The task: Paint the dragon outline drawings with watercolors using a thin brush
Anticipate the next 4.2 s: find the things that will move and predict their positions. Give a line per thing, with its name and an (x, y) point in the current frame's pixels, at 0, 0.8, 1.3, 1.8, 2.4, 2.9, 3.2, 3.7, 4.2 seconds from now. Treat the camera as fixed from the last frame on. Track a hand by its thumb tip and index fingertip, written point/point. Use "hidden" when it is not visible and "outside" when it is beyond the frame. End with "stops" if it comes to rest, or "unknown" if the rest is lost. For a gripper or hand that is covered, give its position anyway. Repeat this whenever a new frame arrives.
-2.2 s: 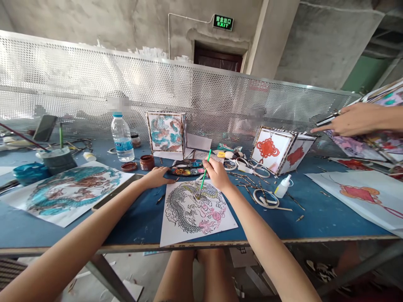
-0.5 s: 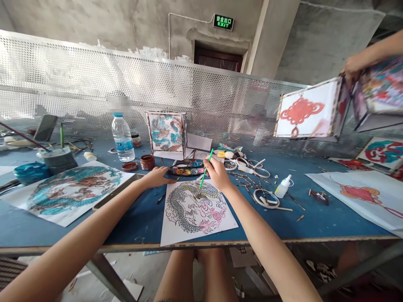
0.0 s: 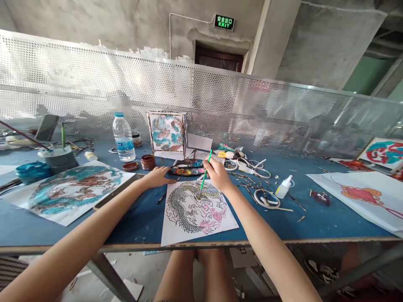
thin green paintbrush: (206, 171) (208, 169) (211, 165) (200, 166) (202, 167) (210, 165) (212, 169) (209, 171) (206, 171)
right hand: (204, 160)/(207, 169) (206, 160)/(207, 168) (210, 158)/(209, 163) (201, 164)/(197, 167) (201, 165)/(198, 169) (213, 158)/(209, 161) (213, 159)/(211, 162) (209, 162)/(207, 165) (206, 162)/(205, 168)

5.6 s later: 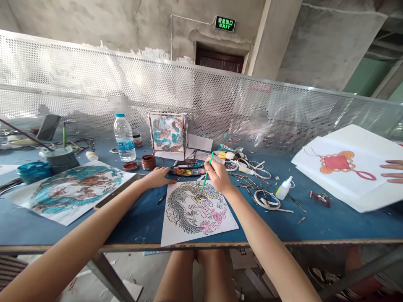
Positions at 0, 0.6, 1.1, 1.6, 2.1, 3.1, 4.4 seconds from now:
thin green paintbrush: (207, 172) (207, 176) (208, 174) (208, 172) (208, 173) (209, 175) (200, 169)
right hand: (205, 163)/(207, 171) (205, 164)/(207, 173) (204, 163)/(206, 172) (204, 163)/(206, 172) (205, 163)/(207, 172) (205, 163)/(208, 172) (199, 168)/(194, 171)

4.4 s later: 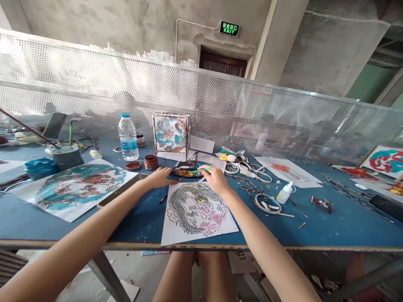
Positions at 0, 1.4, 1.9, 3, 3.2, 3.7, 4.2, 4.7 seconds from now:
thin green paintbrush: (201, 170) (210, 173) (208, 176) (209, 179) stops
right hand: (201, 170)/(196, 172) (211, 164)/(210, 174) (207, 167)/(207, 178) stops

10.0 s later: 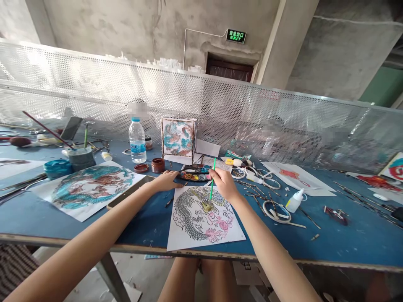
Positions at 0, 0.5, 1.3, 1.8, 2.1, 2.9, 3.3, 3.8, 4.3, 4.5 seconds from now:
thin green paintbrush: (213, 180) (216, 177) (215, 180) (213, 181) (213, 181) (221, 177) (215, 184) (213, 185) (214, 183) (219, 179)

